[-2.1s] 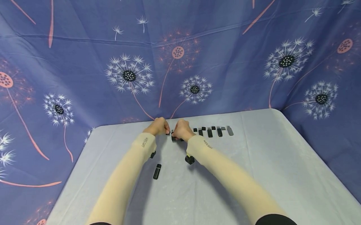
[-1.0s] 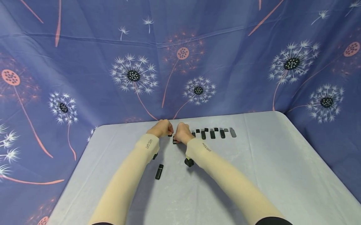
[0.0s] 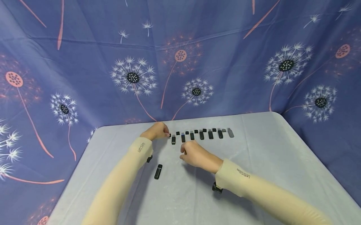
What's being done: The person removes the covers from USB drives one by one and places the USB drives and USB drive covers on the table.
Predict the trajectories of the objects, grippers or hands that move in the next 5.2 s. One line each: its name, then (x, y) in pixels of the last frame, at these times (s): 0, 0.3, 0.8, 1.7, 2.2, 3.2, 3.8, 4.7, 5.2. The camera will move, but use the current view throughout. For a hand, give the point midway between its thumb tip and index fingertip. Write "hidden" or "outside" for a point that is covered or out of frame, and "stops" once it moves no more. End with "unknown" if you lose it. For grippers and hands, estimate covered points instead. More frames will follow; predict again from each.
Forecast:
left hand: (172, 136) (172, 136) (174, 144) (180, 163) (179, 175) (161, 165) stops
right hand: (184, 156) (191, 157) (198, 156) (209, 170) (208, 175) (184, 163) (170, 170) (159, 173) (158, 174)

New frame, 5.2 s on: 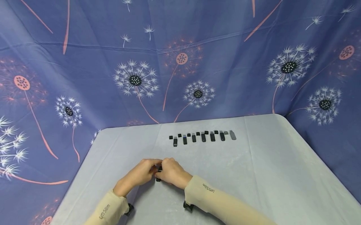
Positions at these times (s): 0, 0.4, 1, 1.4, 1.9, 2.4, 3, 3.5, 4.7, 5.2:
black USB drive: (159, 177) (159, 178) (165, 169) (172, 164) (186, 165) (197, 167) (201, 171) stops
small black USB cap: (160, 168) (161, 168) (162, 166) (166, 162) (178, 162) (188, 163) (190, 166) stops
left hand: (162, 168) (164, 168) (167, 168) (171, 164) (185, 163) (195, 165) (198, 169) (198, 169) (200, 168) (200, 170)
right hand: (159, 176) (162, 178) (167, 176) (168, 171) (181, 170) (191, 169) (195, 173) stops

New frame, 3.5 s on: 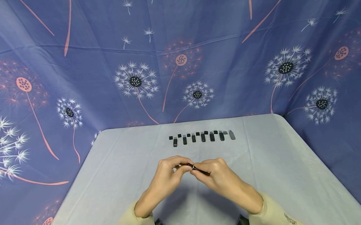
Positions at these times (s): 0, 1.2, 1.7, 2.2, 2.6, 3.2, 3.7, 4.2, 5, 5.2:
black USB drive: (200, 171) (202, 170) (201, 169) (215, 165) (217, 160) (214, 141) (198, 132) (184, 122) (173, 126) (171, 130)
small black USB cap: (190, 165) (192, 164) (192, 164) (178, 160) (168, 157) (167, 145) (163, 132) (159, 124) (157, 123) (160, 125)
right hand: (193, 172) (195, 171) (194, 171) (208, 169) (214, 165) (214, 145) (199, 133) (185, 121) (175, 124) (173, 128)

